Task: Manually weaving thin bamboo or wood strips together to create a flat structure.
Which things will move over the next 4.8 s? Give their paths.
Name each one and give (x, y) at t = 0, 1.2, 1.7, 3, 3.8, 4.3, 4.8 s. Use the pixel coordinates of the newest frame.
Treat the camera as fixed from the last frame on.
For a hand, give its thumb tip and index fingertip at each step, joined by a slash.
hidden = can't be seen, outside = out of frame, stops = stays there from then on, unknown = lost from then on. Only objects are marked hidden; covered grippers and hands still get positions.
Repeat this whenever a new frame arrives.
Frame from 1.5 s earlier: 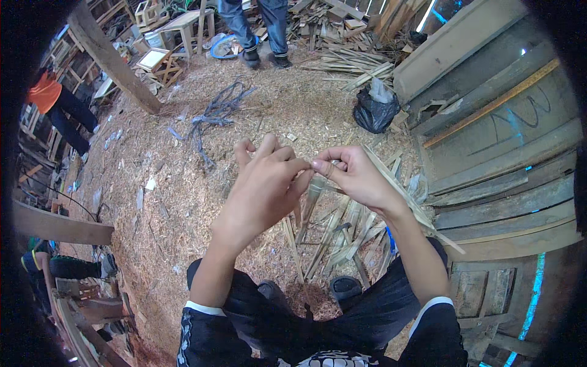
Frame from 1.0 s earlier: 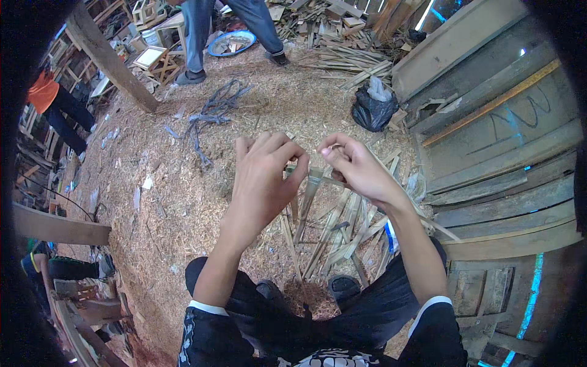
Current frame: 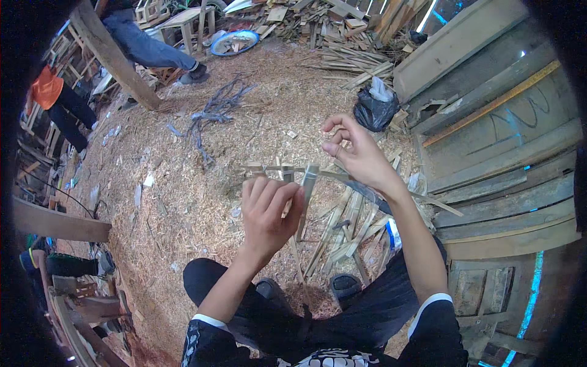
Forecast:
bamboo frame of three slats tied to a long strip: (311, 174) (318, 174) (315, 173) (323, 175) (316, 172) (314, 174) (311, 175)
thin white plastic tying string: (311, 172) (317, 174) (314, 172) (323, 175) (316, 172) (314, 174) (310, 179)
left hand: (298, 188)/(296, 187) (310, 201)/(309, 196) (292, 190)/(294, 183) (320, 210)/(320, 204) (326, 209)/(325, 202) (329, 211)/(326, 201) (317, 212)/(321, 198)
right hand: (323, 146)/(326, 131) (304, 143)/(307, 124) (316, 142)/(320, 123) (317, 143)/(318, 124) (317, 186)/(321, 170) (322, 183)/(316, 152) (308, 187)/(310, 158)

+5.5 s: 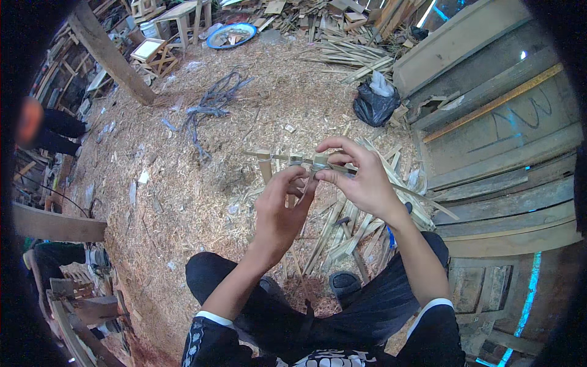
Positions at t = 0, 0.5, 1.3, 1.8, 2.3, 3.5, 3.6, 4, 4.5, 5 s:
bamboo frame of three slats tied to a long strip: (319, 164) (325, 155) (325, 157) (323, 155) (316, 152) (314, 151) (313, 151) (318, 156) (314, 157) (316, 166)
thin white plastic tying string: (315, 169) (323, 156) (324, 156) (320, 154) (315, 152) (315, 160) (316, 158) (318, 160) (315, 158) (319, 165)
left hand: (308, 186)/(302, 170) (308, 185)/(297, 174) (294, 176)/(288, 169) (288, 174)/(291, 168) (295, 177)/(296, 175) (320, 181)/(326, 173) (317, 179)/(323, 167) (303, 174)/(307, 173) (297, 178)/(296, 179) (295, 187)/(291, 189)
right hand: (317, 176)/(319, 149) (328, 165)/(330, 145) (355, 139)/(354, 134) (348, 136)/(351, 133) (329, 158)/(336, 161) (321, 169)/(321, 165) (325, 164)/(325, 162) (338, 152)/(339, 148) stops

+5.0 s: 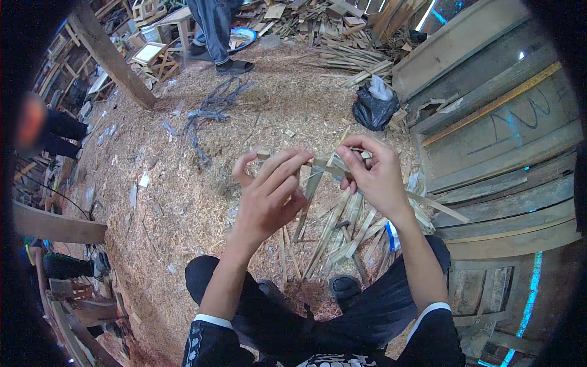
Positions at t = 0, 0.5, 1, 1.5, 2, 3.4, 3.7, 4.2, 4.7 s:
bamboo frame of three slats tied to a long strip: (317, 169) (325, 178) (313, 174) (304, 177) (304, 172) (320, 159) (319, 163) stops
thin white plastic tying string: (321, 168) (340, 158) (317, 167) (304, 176) (302, 176) (335, 197) (329, 201) (330, 200) (317, 172)
left hand: (297, 189)/(293, 191) (304, 210)/(300, 205) (296, 200)/(291, 189) (290, 190)/(289, 179) (291, 183)/(291, 173) (305, 190)/(305, 187) (307, 195)/(310, 193) (310, 199)/(310, 194) (314, 196)/(313, 164)
right hand: (340, 151)/(341, 150) (327, 159)/(334, 158) (323, 145)/(336, 129) (317, 184)/(321, 171) (302, 194)/(305, 182) (325, 186)/(324, 178) (326, 190)/(322, 177) (327, 195)/(324, 180) (323, 191)/(322, 179)

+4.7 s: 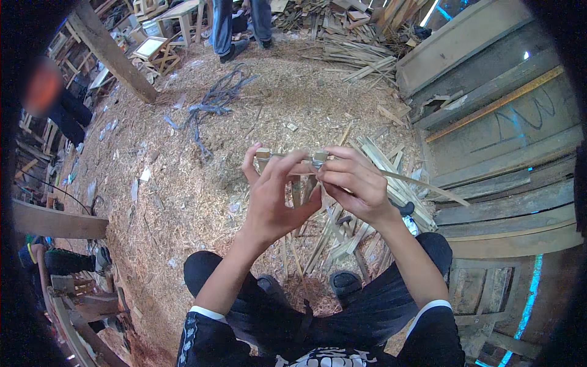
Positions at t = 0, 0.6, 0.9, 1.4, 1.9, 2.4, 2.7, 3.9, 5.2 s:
thin white plastic tying string: (318, 168) (328, 195) (354, 187) (312, 150) (309, 147) (321, 167) (320, 173) (324, 168) (318, 159)
left hand: (316, 191)/(314, 160) (309, 188)/(318, 174) (313, 186)/(320, 174) (312, 182)/(317, 175) (312, 187)/(318, 178) (313, 183)/(317, 177) (313, 182)/(315, 178) (304, 178)/(304, 175) (309, 185)/(298, 161)
right hand: (325, 186)/(323, 175) (325, 188)/(322, 177) (324, 180)/(330, 172) (323, 183)/(319, 169) (328, 181)/(322, 171) (327, 183)/(325, 171) (325, 185)/(326, 173) (344, 167)/(353, 167) (337, 174)/(353, 178)

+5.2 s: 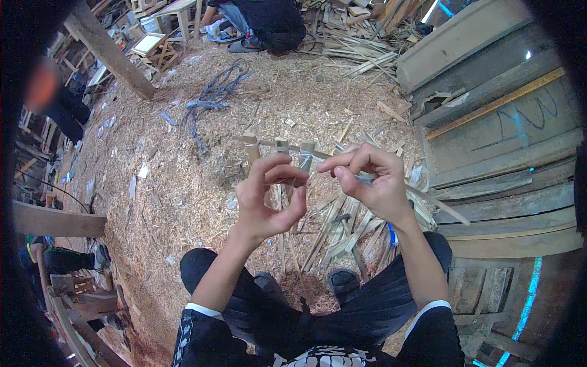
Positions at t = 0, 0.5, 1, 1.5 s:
thin white plastic tying string: (313, 157) (306, 150) (306, 147) (310, 149)
left hand: (304, 183)/(292, 159) (298, 168)/(293, 153) (297, 159)/(287, 165) (293, 167)/(289, 162)
right hand: (333, 173)/(349, 177) (318, 165)/(320, 151) (318, 152)/(324, 152) (330, 157)/(334, 152)

